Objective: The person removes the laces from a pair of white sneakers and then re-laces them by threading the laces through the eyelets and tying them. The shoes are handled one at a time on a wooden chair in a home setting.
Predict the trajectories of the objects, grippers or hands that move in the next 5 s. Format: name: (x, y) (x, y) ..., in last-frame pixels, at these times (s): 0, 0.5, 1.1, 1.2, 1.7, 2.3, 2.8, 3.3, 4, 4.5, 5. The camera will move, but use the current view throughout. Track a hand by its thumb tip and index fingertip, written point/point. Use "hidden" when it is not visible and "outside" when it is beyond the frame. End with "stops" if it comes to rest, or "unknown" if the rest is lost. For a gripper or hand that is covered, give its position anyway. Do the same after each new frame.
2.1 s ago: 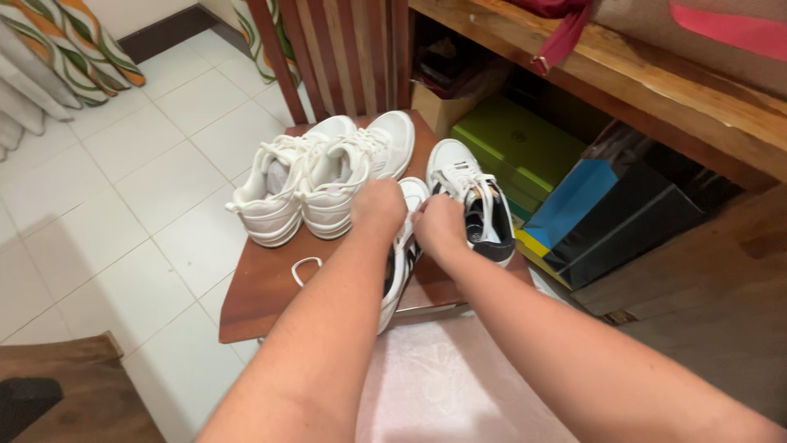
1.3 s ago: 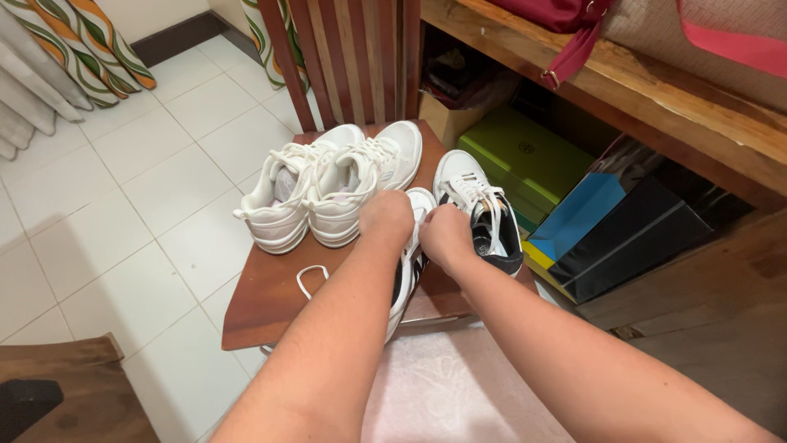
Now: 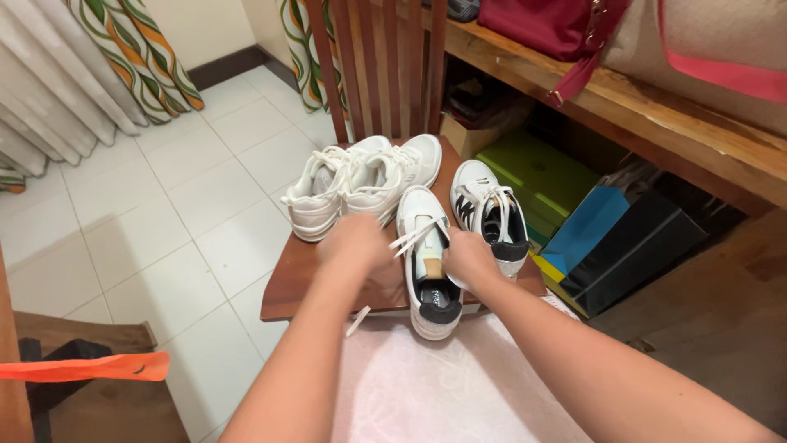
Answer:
white shoelace: (403, 242) (343, 263) (352, 255) (370, 247) (387, 310) (438, 248) (385, 234) (417, 137) (445, 86) (392, 213) (414, 243)
left hand: (383, 256)/(372, 245) (304, 292)/(297, 295) (350, 226)/(357, 243) (367, 240)/(363, 248) (397, 247)/(405, 260) (385, 197)/(391, 214) (439, 111)/(446, 128) (389, 149)/(412, 158) (337, 231)/(336, 228) (369, 203)/(371, 206) (395, 208)/(395, 204)
right hand: (450, 251)/(450, 240) (444, 251)/(453, 231) (383, 255)/(382, 244) (391, 261)/(393, 255) (378, 308)/(380, 326) (429, 231)/(430, 243) (389, 187)/(380, 202) (460, 98)/(445, 102) (497, 35)/(491, 21) (416, 185)/(414, 188) (423, 228)/(421, 221)

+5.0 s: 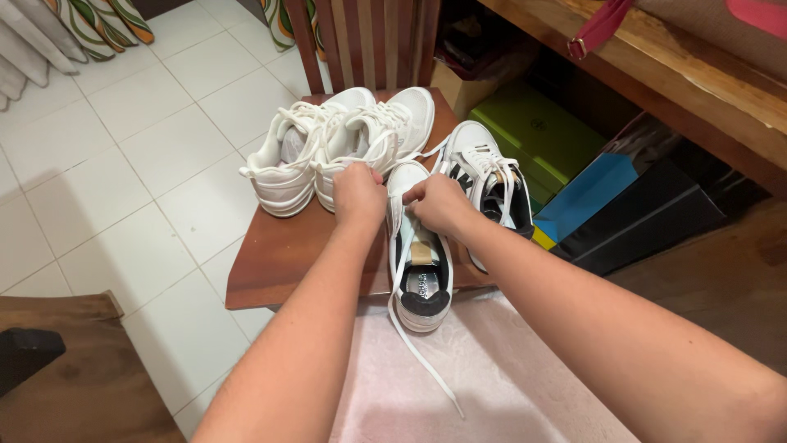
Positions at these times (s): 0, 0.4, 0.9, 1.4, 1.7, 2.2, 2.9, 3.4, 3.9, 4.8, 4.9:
white shoelace: (398, 228) (399, 229) (399, 227) (397, 227) (399, 225) (403, 249) (443, 263) (438, 350) (414, 257) (414, 150) (414, 152)
left hand: (376, 187)/(376, 182) (385, 188)/(385, 184) (393, 176)/(396, 173) (381, 183)/(376, 177) (397, 196)/(380, 191) (409, 198)/(393, 195) (405, 204)/(403, 196) (404, 204)/(405, 198) (409, 189)/(409, 188) (380, 147)/(378, 143) (372, 150)/(369, 145)
right hand: (409, 211)/(406, 202) (404, 212)/(404, 206) (405, 214)/(404, 209) (406, 213)/(403, 206) (403, 205)/(409, 203) (413, 203)/(416, 201) (465, 321)/(470, 316) outside (429, 195)/(422, 181) (456, 162)/(460, 158) (458, 162)/(466, 158)

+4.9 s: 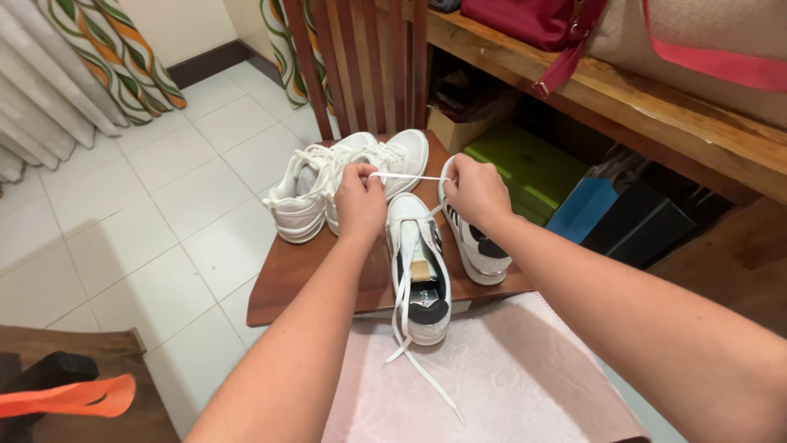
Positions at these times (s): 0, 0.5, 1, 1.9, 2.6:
white shoelace: (411, 177) (404, 182) (401, 212) (412, 235) (418, 304)
left hand: (375, 177)/(373, 174) (375, 196)/(371, 192) (391, 223)/(381, 218) (412, 240)/(397, 226) (410, 239)/(394, 232)
right hand: (448, 184)/(455, 180) (444, 197)/(447, 200) (410, 259)/(428, 251) (433, 275)/(430, 267) (431, 326)/(437, 331)

